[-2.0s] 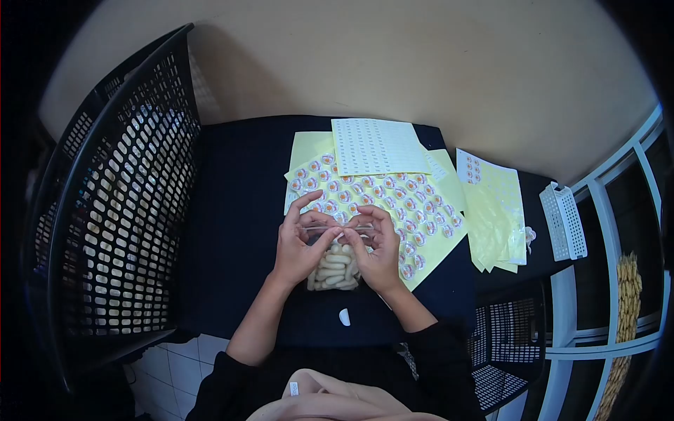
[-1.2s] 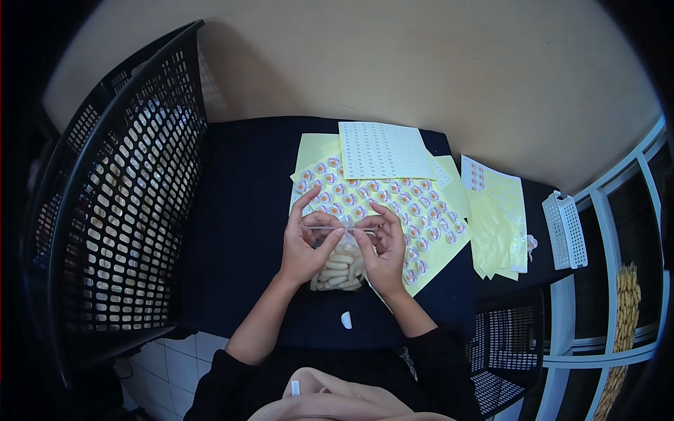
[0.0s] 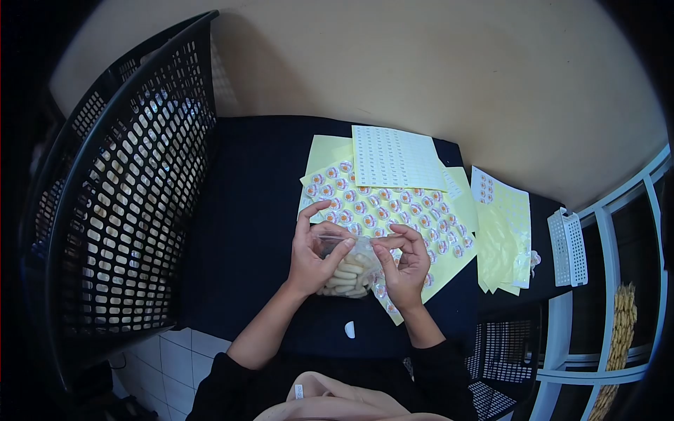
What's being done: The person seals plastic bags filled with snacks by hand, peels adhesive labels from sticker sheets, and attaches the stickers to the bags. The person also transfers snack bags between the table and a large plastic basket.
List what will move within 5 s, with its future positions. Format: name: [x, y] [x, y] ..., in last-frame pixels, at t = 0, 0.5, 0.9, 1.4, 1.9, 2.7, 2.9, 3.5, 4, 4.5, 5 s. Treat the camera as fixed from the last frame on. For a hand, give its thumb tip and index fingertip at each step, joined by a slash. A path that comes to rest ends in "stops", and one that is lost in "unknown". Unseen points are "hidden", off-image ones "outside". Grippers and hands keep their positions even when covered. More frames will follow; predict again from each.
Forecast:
clear zip bag of pale snacks: [348, 269] [348, 265] [351, 276] [350, 277] [347, 277] [310, 224] [311, 221] [352, 254] [357, 257] [359, 254] [364, 252]
curled round logo sticker: [350, 329] [350, 329] [350, 329] [350, 329] [350, 329] [350, 329] [356, 325] [373, 244] [364, 255] [362, 258] [360, 261]
left hand: [350, 242]/[331, 204] [343, 235]/[327, 204] [356, 247]/[341, 210] [358, 249]/[335, 195] [348, 244]/[333, 196] [292, 201]/[309, 197] [287, 201]/[310, 197] [353, 245]/[350, 215] [356, 243]/[357, 219] [364, 252]/[357, 218] [365, 267]/[356, 217]
right hand: [376, 247]/[391, 225] [382, 243]/[391, 224] [372, 251]/[374, 249] unknown

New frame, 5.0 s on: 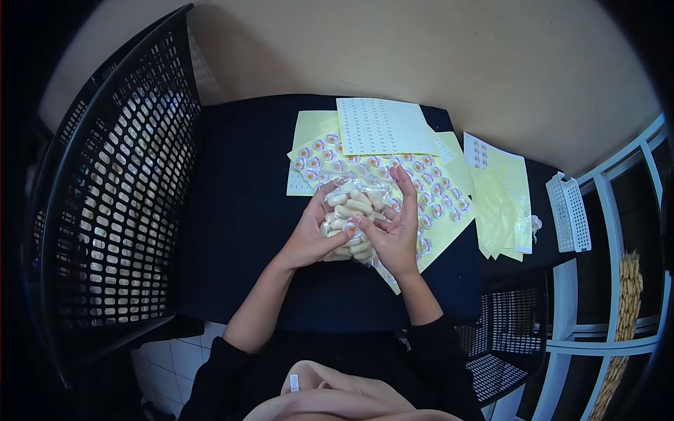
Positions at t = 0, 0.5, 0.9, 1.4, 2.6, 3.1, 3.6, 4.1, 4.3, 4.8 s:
clear zip bag of pale snacks: [354, 217] [357, 210] [350, 205] [351, 208] hidden [269, 167] [259, 164] [248, 161] stops
curled round logo sticker: [351, 227] [362, 221] [354, 213] [358, 215] [538, 226] [537, 228] hidden hidden hidden hidden
round logo sticker: hidden hidden hidden hidden hidden hidden hidden [308, 177] [308, 177] [290, 163]
right hand: [361, 217]/[397, 171] [372, 206]/[393, 173] [366, 211]/[370, 206] [366, 214]/[370, 209] [534, 226]/[536, 232] [540, 226]/[540, 229] [482, 160]/[484, 150] [382, 229]/[378, 215] [334, 195]/[334, 182] [298, 163]/[304, 159]

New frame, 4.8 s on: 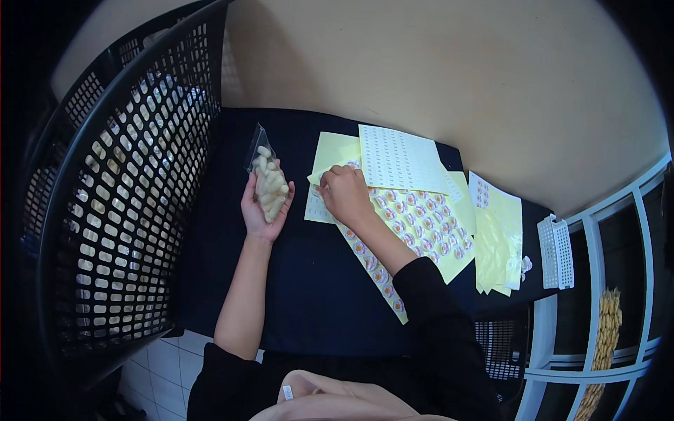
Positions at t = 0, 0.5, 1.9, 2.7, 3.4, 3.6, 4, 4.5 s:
clear zip bag of pale snacks: [268, 177] [274, 176] [275, 186] [282, 180] [321, 202] [370, 256] [384, 271] [388, 280]
round logo sticker: [317, 189] [388, 162] [526, 263] hidden hidden hidden hidden hidden
left hand: [252, 174]/[271, 159] [256, 173]/[273, 159] [263, 180]/[279, 164] [267, 179]/[283, 169] [308, 191]/[335, 183] [356, 234]/[382, 241] [375, 255]/[398, 266] [383, 261]/[406, 275]
right hand: [321, 188]/[328, 185] [391, 161]/[397, 161] [525, 266]/[527, 268] [409, 308]/[411, 297] [396, 310]/[405, 301] [397, 309]/[403, 306] stops

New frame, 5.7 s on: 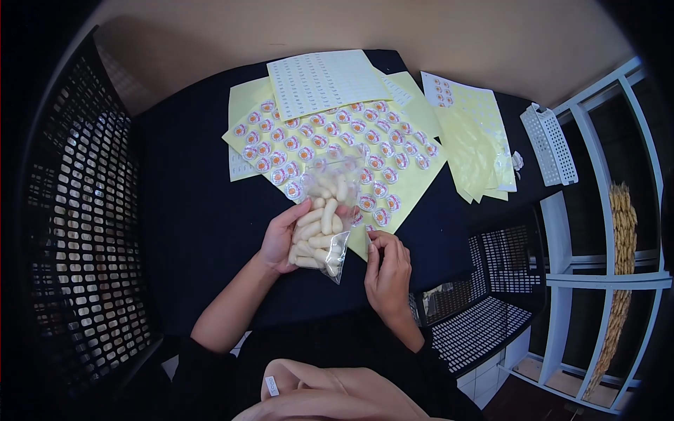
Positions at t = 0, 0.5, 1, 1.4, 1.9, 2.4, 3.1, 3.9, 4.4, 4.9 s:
clear zip bag of pale snacks: [326, 216] [325, 214] [191, 192] [190, 200] [190, 200] [190, 200] [190, 200] [189, 198] [221, 170] [284, 184]
round pink and orange logo sticker: [370, 234] [378, 241] [393, 251] [364, 254] [367, 259] [425, 239] [454, 225] [478, 245] [362, 197] [296, 195]
left hand: [306, 198]/[342, 203] [303, 195]/[341, 200] [182, 180]/[184, 173] [305, 238]/[308, 209] [343, 265]/[347, 256] [336, 254]/[347, 252] [352, 256]/[361, 230] [197, 206]/[159, 192] [228, 171]/[219, 146] [264, 182]/[280, 162]
right hand: [373, 246]/[376, 244] [387, 247]/[388, 246] [413, 249]/[396, 252] [374, 264]/[374, 262] [378, 258]/[371, 261] [435, 244]/[426, 240] [457, 231]/[439, 228] [484, 257]/[486, 241] [356, 214]/[369, 215] [299, 208]/[294, 202]

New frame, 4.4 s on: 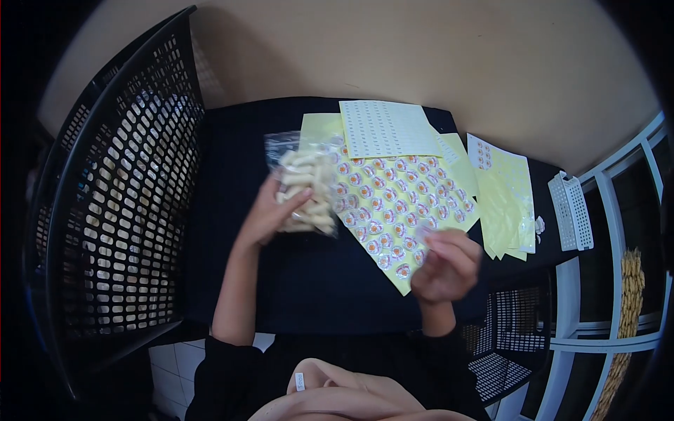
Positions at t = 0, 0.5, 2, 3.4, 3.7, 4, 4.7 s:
clear zip bag of pale snacks: [304, 186] [355, 211] [361, 220] [267, 161] [274, 164] [270, 164] [239, 160]
round pink and orange logo sticker: [425, 233] [363, 222] [361, 233] [258, 163] [264, 165] [260, 163] [231, 161]
left hand: [309, 189]/[300, 165] [339, 206]/[351, 193] [363, 235]/[364, 203] [259, 164]/[270, 158] [263, 166]/[277, 159] [258, 166]/[273, 155] [231, 161]/[241, 151]
right hand: [424, 243]/[435, 244] [366, 233]/[367, 227] [370, 228]/[378, 190] [452, 162]/[464, 158] [441, 164]/[452, 165] [412, 159]/[426, 147] [304, 221]/[310, 186]

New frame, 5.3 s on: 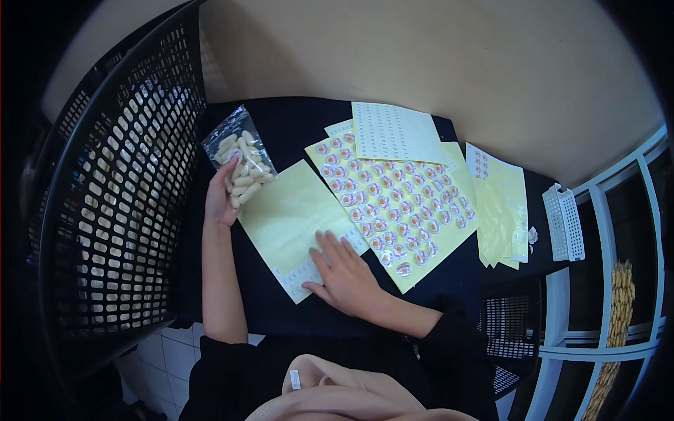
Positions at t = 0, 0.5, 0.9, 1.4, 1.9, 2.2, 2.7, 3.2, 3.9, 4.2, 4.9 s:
clear zip bag of pale snacks: [241, 158] [250, 160] [251, 159] [252, 160] [255, 161] [265, 164] [343, 240] [346, 240] [348, 241] [350, 246] [356, 253]
round pink and orange logo sticker: [234, 157] [245, 157] [245, 157] [246, 158] [249, 159] [261, 163] [342, 250] [346, 249] [349, 250] [350, 256] [345, 264]
small white printed label: hidden hidden hidden [266, 265] [267, 264] [276, 262] [364, 194] [354, 201] [354, 202] [354, 208] [356, 221]
left hand: [234, 158]/[247, 151] [243, 159]/[255, 152] [245, 159]/[257, 153] [245, 159]/[260, 154] [249, 160]/[263, 157] [264, 164]/[269, 155] [348, 252]/[352, 200] [351, 247]/[350, 200] [354, 251]/[354, 201] [356, 250]/[356, 208] [350, 277]/[354, 224]
right hand: [308, 284]/[315, 250] [286, 280]/[274, 255] [284, 277]/[273, 261] [278, 271]/[270, 257] [277, 267]/[274, 262] [279, 270]/[280, 263] [372, 197]/[371, 189] [359, 207]/[382, 163] [357, 206]/[383, 169] [362, 206]/[385, 164] [365, 222]/[370, 181]

